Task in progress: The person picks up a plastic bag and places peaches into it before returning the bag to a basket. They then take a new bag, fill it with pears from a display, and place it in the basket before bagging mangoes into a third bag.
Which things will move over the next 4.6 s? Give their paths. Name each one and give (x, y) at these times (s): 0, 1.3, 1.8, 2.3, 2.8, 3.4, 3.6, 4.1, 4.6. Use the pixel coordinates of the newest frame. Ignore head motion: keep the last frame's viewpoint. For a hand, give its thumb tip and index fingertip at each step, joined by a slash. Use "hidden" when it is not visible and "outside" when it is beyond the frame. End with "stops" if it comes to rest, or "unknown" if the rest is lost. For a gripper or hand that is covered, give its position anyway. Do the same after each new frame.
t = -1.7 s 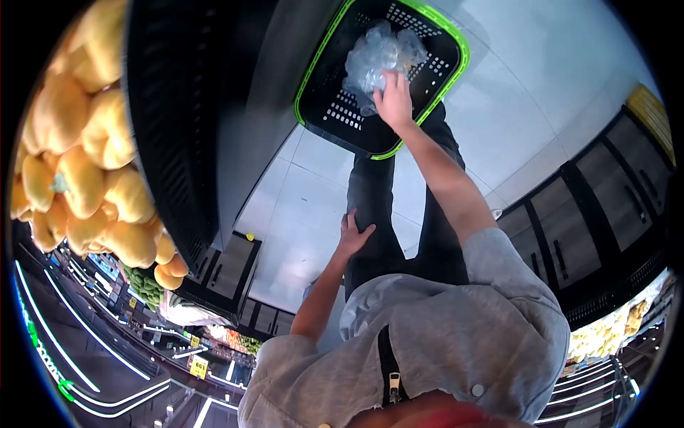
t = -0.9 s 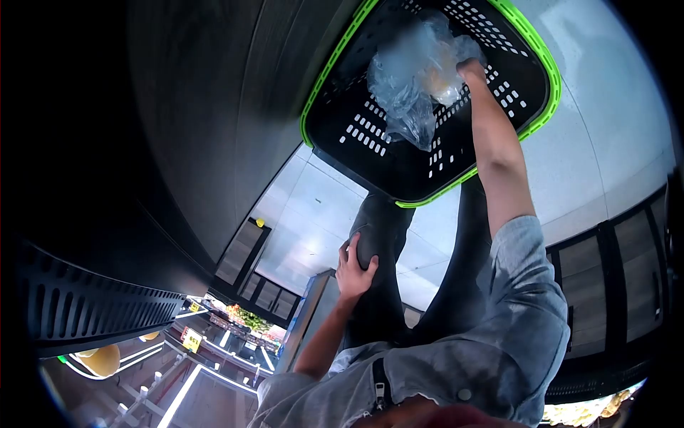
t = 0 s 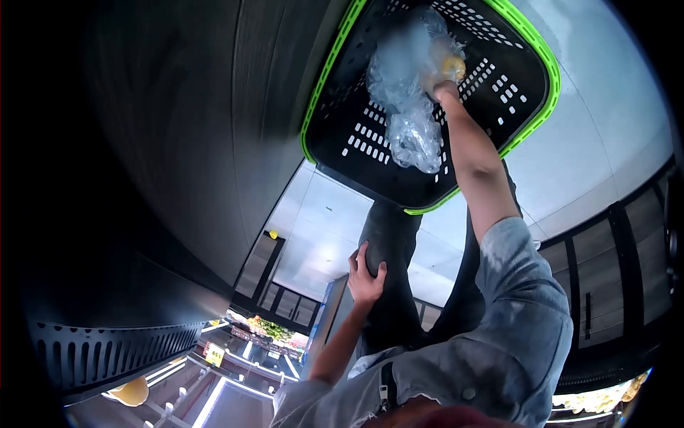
clear plastic bag: (445, 64) outside outside outside hidden hidden hidden hidden outside
left hand: (383, 266)/(364, 246) outside outside outside unknown
right hand: (434, 83)/(440, 84) outside outside outside unknown

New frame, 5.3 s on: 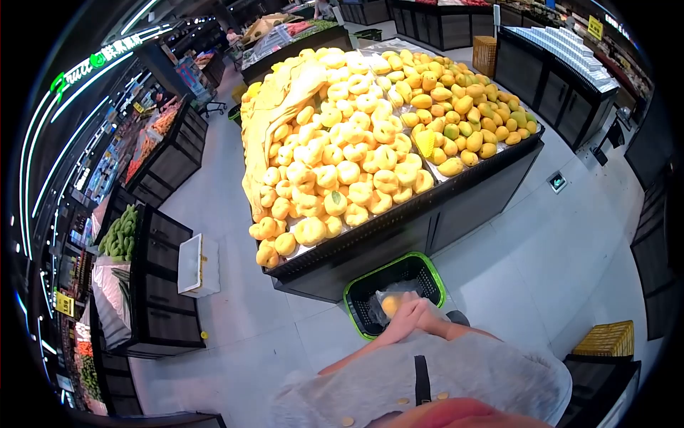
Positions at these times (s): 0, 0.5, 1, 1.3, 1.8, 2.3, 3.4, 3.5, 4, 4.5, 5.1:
clear plastic bag: (398, 303) (488, 259) (510, 218) (480, 212) (437, 205) (437, 206) (448, 192) (446, 191) (433, 170) (432, 162) (453, 148)
yellow flat peach: hidden hidden (504, 187) (441, 138) (323, 128) hidden hidden hidden hidden hidden hidden
yellow flat peach: hidden hidden hidden hidden hidden hidden (444, 207) (437, 175) (342, 114) (349, 105) (349, 105)
left hand: (425, 303)/(427, 310) (469, 240)/(475, 248) (487, 215)/(493, 225) (466, 210)/(473, 220) (430, 218)/(440, 221) (421, 226)/(438, 229) (426, 214)/(444, 216) (424, 209)/(442, 213) (409, 184)/(426, 193) (415, 158)/(426, 168) (428, 142)/(441, 152)
right hand: (401, 310)/(404, 306) (474, 274)/(465, 267) (509, 177)/(498, 180) (446, 132)/(441, 129) (321, 123)/(323, 114) (426, 195)/(425, 201) (454, 204)/(438, 208) (442, 174)/(424, 173) (347, 111)/(347, 102) (444, 163)/(443, 169) (455, 150)/(453, 154)

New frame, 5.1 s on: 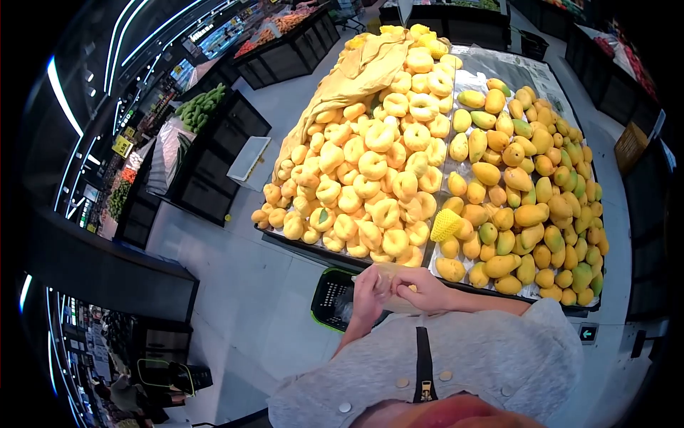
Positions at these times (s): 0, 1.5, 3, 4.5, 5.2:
clear plastic bag: (395, 289) (418, 299) (452, 307) (476, 289) (470, 277)
left hand: (369, 264)/(372, 285) (396, 287)/(397, 299) (465, 305)/(473, 301) (341, 119)/(336, 126) (479, 293)/(482, 291)
right hand: (399, 291)/(395, 292) (440, 305)/(453, 304) (480, 292)/(478, 316) (533, 289)/(520, 313) (503, 277)/(496, 302)

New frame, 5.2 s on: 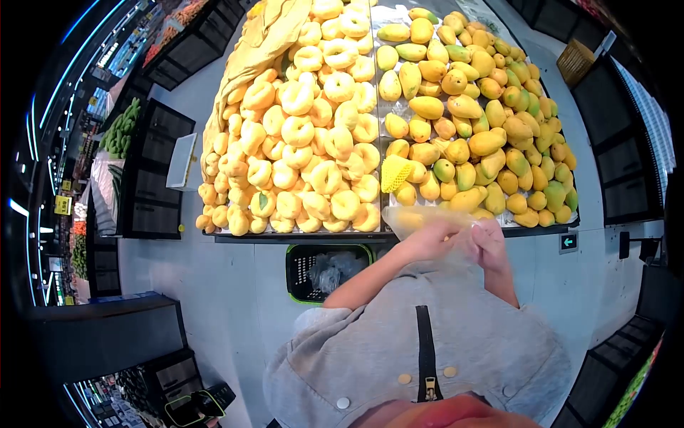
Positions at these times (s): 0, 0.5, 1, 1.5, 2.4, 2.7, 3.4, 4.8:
clear plastic bag: (438, 233) (453, 261) (446, 265) (424, 258) (407, 251) (412, 255) (408, 290) (317, 382)
left hand: (452, 241)/(455, 238) (455, 258)/(453, 255) (450, 256)/(448, 251) (427, 250)/(429, 247) (285, 74)/(270, 74) (281, 75)/(277, 69) (386, 302)/(385, 293) (301, 399)/(291, 396)
right hand: (478, 226)/(476, 254) (473, 255)/(479, 275) (467, 254)/(472, 275) (443, 240)/(446, 262) (449, 238)/(443, 258) (453, 246)/(445, 267) (406, 285)/(395, 296) (304, 381)/(298, 378)

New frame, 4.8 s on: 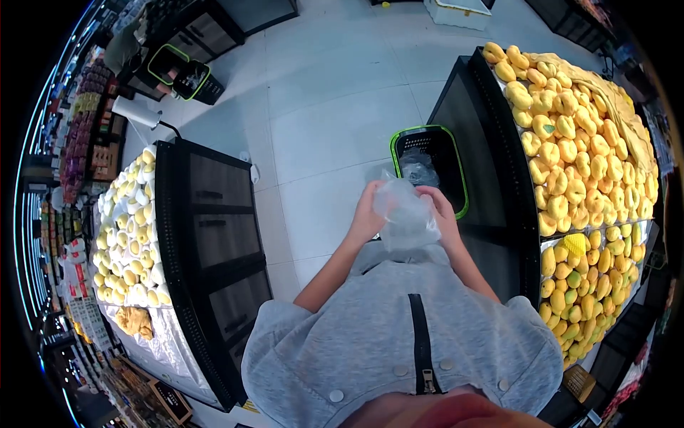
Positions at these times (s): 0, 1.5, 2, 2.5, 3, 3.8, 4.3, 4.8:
clear plastic bag: (406, 214) (353, 147) (423, 146) (414, 172) (427, 163) (422, 172) stops
clear plastic bag: hidden hidden hidden hidden (435, 184) (431, 183) (422, 149) (417, 110)
left hand: (397, 204)/(390, 187) (351, 150)/(349, 128) (391, 111)/(396, 111) (350, 149)/(354, 145) (348, 158)/(349, 154) (358, 160)/(359, 158) (394, 135)/(396, 124) (398, 96)/(397, 90)
right hand: (422, 201)/(418, 191) (353, 147)/(345, 141) (429, 140)/(425, 141) (417, 172)/(431, 177) (430, 166)/(437, 174) (424, 193)/(427, 197) (428, 165)/(431, 164) (450, 124)/(451, 123)

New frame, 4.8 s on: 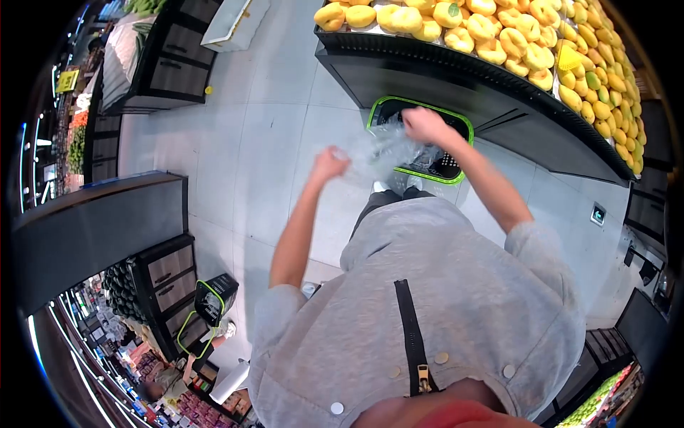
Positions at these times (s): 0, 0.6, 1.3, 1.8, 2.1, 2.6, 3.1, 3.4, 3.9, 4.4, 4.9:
clear plastic bag: (376, 152) (388, 145) (387, 62) (412, 82) (417, 78) (428, 211) (423, 301) (394, 348) (352, 402) outside outside
left hand: (348, 160)/(338, 154) (378, 192)/(374, 190) (360, 129)/(357, 117) (365, 65)/(360, 56) (404, 133)/(403, 125) (387, 198)/(386, 189) (394, 263)/(404, 263) (401, 317)/(409, 319) (373, 396)/(378, 400) outside outside
right hand: (410, 128)/(409, 124) (424, 184)/(421, 180) (421, 122)/(422, 117) (454, 56)/(463, 63) (433, 132)/(434, 126) (444, 228)/(445, 229) (392, 316)/(387, 315) (367, 340)/(362, 335) (338, 400)/(335, 399) (330, 427)/(333, 427) outside

